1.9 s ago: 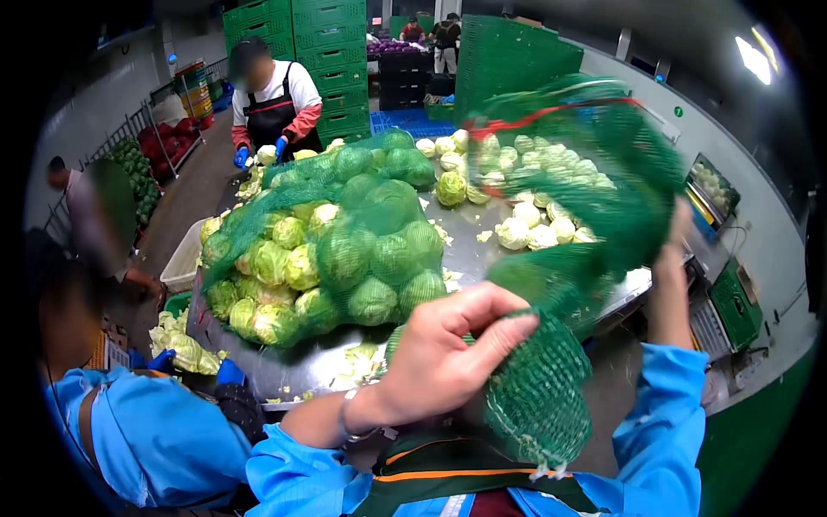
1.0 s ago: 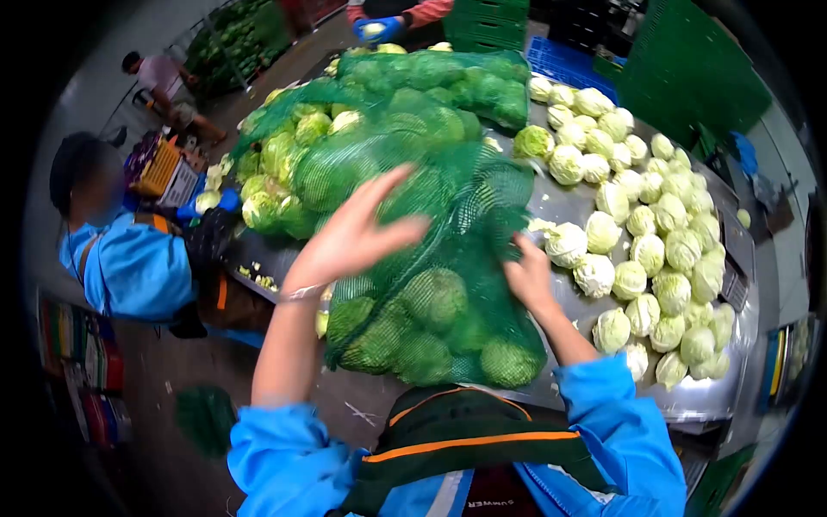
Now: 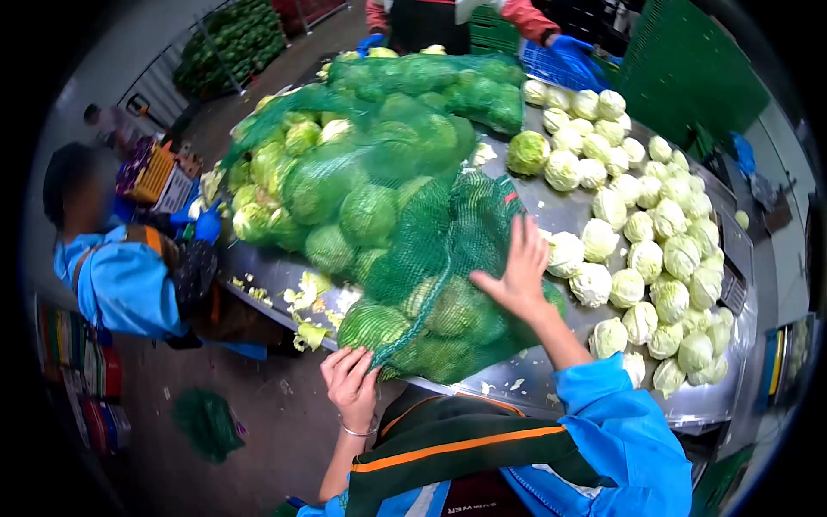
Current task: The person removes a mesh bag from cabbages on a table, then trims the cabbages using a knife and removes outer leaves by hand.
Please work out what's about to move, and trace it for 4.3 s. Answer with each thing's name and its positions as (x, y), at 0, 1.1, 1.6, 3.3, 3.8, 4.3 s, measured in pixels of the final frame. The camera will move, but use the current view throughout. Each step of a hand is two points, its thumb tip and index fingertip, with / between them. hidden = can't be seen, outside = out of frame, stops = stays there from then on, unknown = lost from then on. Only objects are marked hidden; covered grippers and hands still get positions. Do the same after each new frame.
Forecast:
green mesh bag: (446, 284) (466, 207) (465, 230) (455, 121) (486, 150) (510, 175)
peeled white cabbage: (562, 253) (563, 250) (591, 281) stops
left hand: (375, 367)/(370, 353) (279, 107)/(274, 89) (233, 29)/(228, 3) outside unknown
right hand: (478, 274)/(519, 219) (566, 274)/(564, 227) (718, 295)/(753, 274) unknown

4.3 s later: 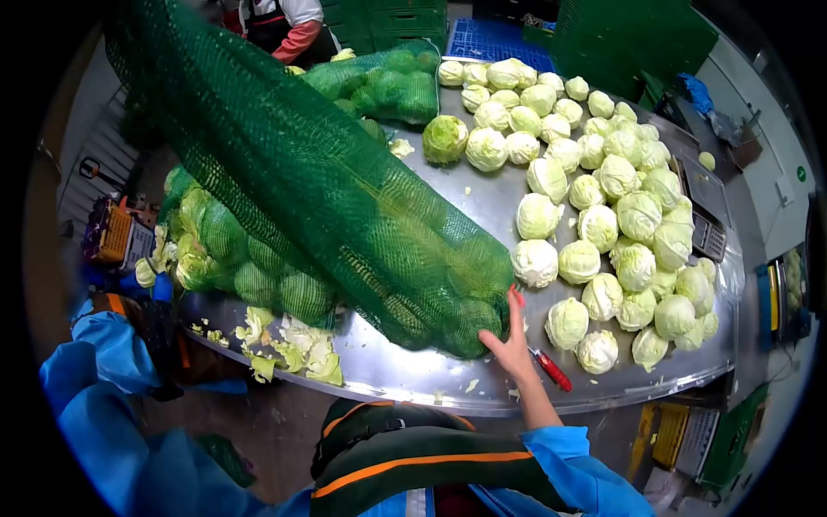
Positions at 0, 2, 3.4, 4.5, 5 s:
green mesh bag: (329, 194) (245, 159) (259, 492) (240, 459) (240, 459)
right hand: (483, 331)/(514, 290) (121, 108)/(96, 92) (320, 467)/(318, 464) (490, 479)/(481, 458) (518, 447)/(520, 418)

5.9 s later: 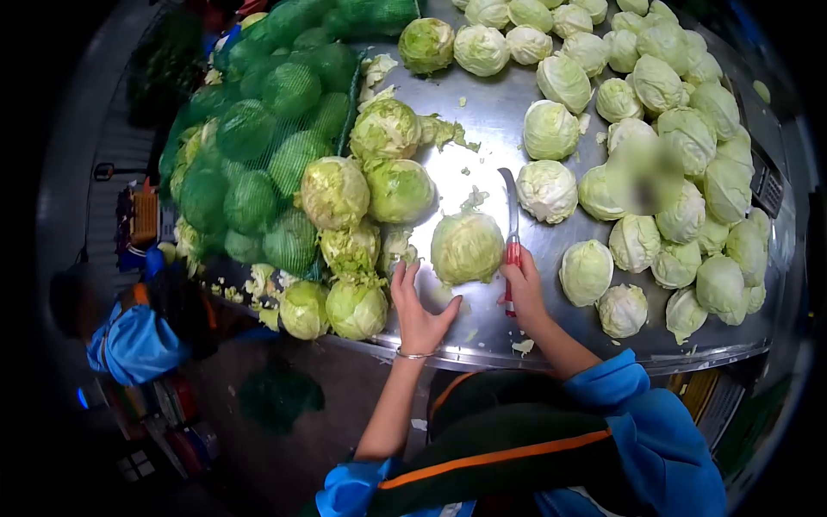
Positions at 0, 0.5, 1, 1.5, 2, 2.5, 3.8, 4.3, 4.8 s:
red-handled knife: (513, 242) (508, 288) (484, 330) (462, 324) (483, 300) (483, 297) hidden hidden (479, 316)
pale green cabbage: (467, 248) (424, 314) (425, 322) (442, 318) (430, 318) (448, 304) (448, 310) (444, 316) (447, 335)
left hand: (459, 300)/(420, 261) (438, 331)/(390, 295) (444, 346)/(392, 306) (458, 343)/(410, 304) (451, 349)/(397, 311) (423, 333)/(399, 313) (459, 335)/(416, 312) (452, 352)/(409, 326) (429, 361)/(415, 337)
right hand: (506, 269)/(504, 250) (505, 316)/(501, 293) (488, 347)/(486, 322) (476, 347)/(479, 327) (472, 315)/(473, 313) (459, 326)/(470, 296) (483, 330)/(480, 301) (471, 303)/(465, 275) (457, 356)/(478, 305)

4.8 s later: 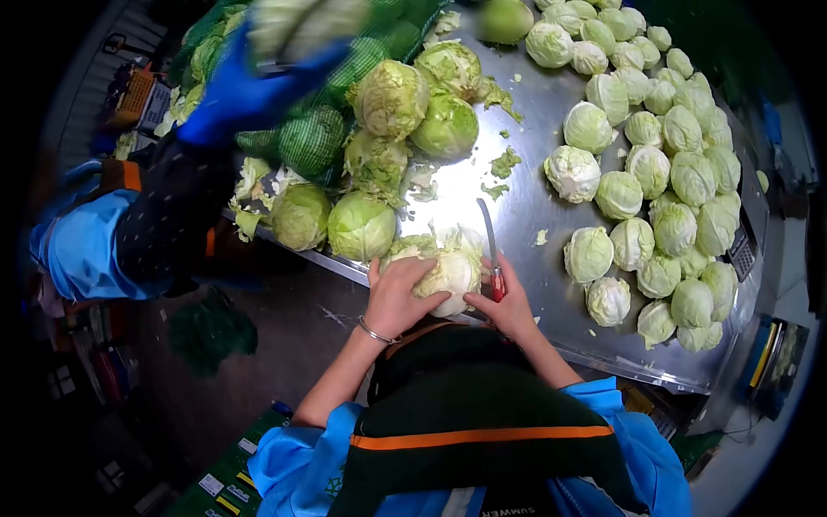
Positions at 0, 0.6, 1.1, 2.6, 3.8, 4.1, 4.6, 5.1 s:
red-handled knife: (495, 262) (513, 275) (513, 263) (511, 267) (490, 242) (489, 221) (485, 172) (474, 184)
pale green cabbage: (448, 279) (456, 272) (475, 259) (472, 261) (465, 265) (463, 256) (391, 207) (414, 208)
left hand: (441, 294)/(433, 264) (462, 295)/(463, 249) (474, 289)/(456, 227) (460, 280)/(437, 245) (475, 281)/(442, 241) (473, 261)/(444, 232) (347, 224)/(384, 191) (378, 258)/(393, 202)
right hand: (468, 296)/(495, 252) (495, 286)/(508, 264) (504, 275)/(504, 256) (491, 280)/(497, 263) (487, 249)/(494, 239) (487, 227)/(494, 219) (462, 210)/(469, 172) (463, 178)/(445, 161)

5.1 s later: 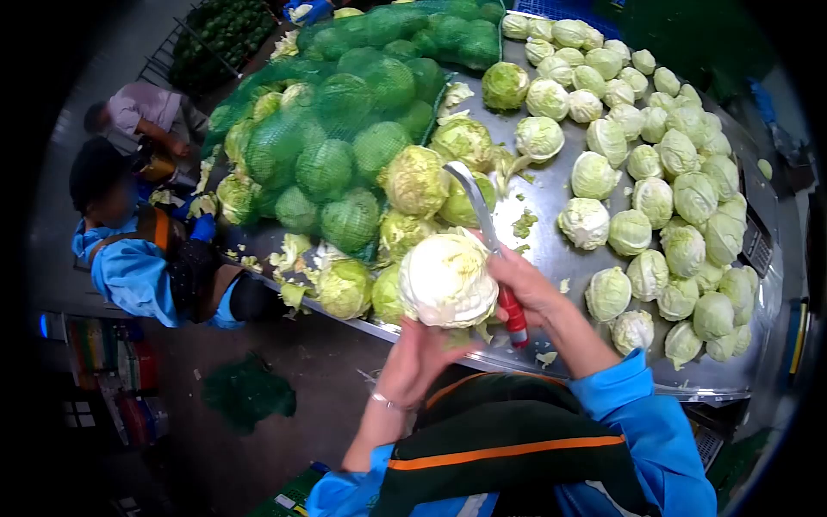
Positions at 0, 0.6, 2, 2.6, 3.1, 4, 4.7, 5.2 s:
red-handled knife: (495, 252) (525, 264) (538, 287) (521, 287) (514, 283) (498, 274) (539, 314) (511, 326)
pale green cabbage: (448, 278) (470, 291) (476, 328) (463, 320) (434, 295) (432, 305) (486, 318) (495, 318)
left hand: (425, 319)/(431, 274) (468, 347)/(409, 274) (484, 363)/(455, 300) (482, 358)/(435, 288) (425, 321)/(414, 282) (423, 344)/(408, 284) (506, 347)/(462, 294) (511, 342)/(477, 294)
right hand: (486, 249)/(470, 234) (512, 272)/(488, 255) (520, 293)/(526, 291) (494, 294)/(497, 268) (464, 324)/(467, 260) (483, 303)/(489, 270) (523, 320)/(522, 307) (532, 353)/(522, 330)

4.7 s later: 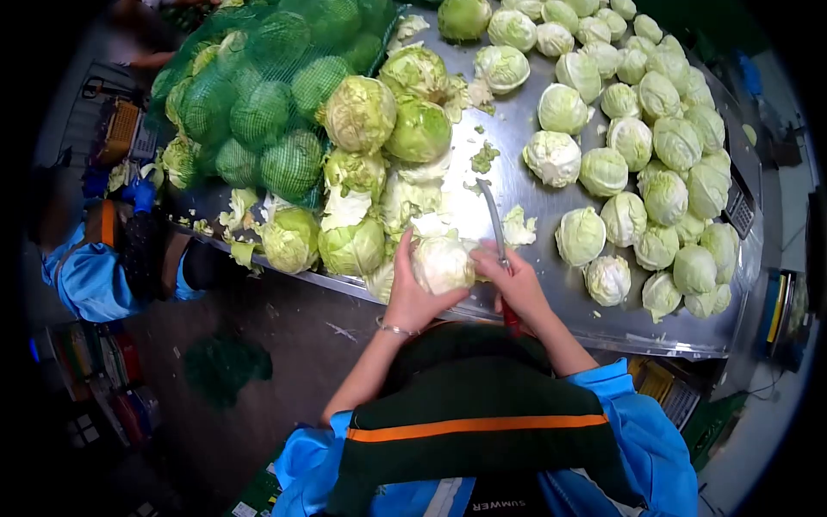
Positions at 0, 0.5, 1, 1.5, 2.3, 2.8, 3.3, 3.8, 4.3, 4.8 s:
red-handled knife: (503, 258) (471, 272) (483, 258) (499, 239) (484, 182) (468, 168) (486, 199) (503, 243) (437, 300) (501, 188)
pale green cabbage: (442, 264) (453, 262) (453, 271) (446, 277) (390, 260) (370, 250) (387, 275) (395, 283) (390, 287) (406, 295)
left hand: (466, 297)/(414, 237) (473, 289)/(432, 236) (467, 308)/(423, 243) (418, 228)/(399, 205) (375, 280)/(370, 232) (309, 264)/(366, 225) (420, 323)/(347, 247) (430, 336)/(346, 258) (434, 335)/(353, 273) (435, 329)/(388, 297)
right hand: (484, 266)/(483, 250) (497, 302)/(484, 276) (475, 238)/(489, 230) (477, 283)/(459, 229) (450, 240)/(455, 188) (444, 206)/(451, 163) (460, 229)/(453, 192) (460, 262)/(454, 194) (444, 317)/(429, 264) (462, 236)/(465, 211)

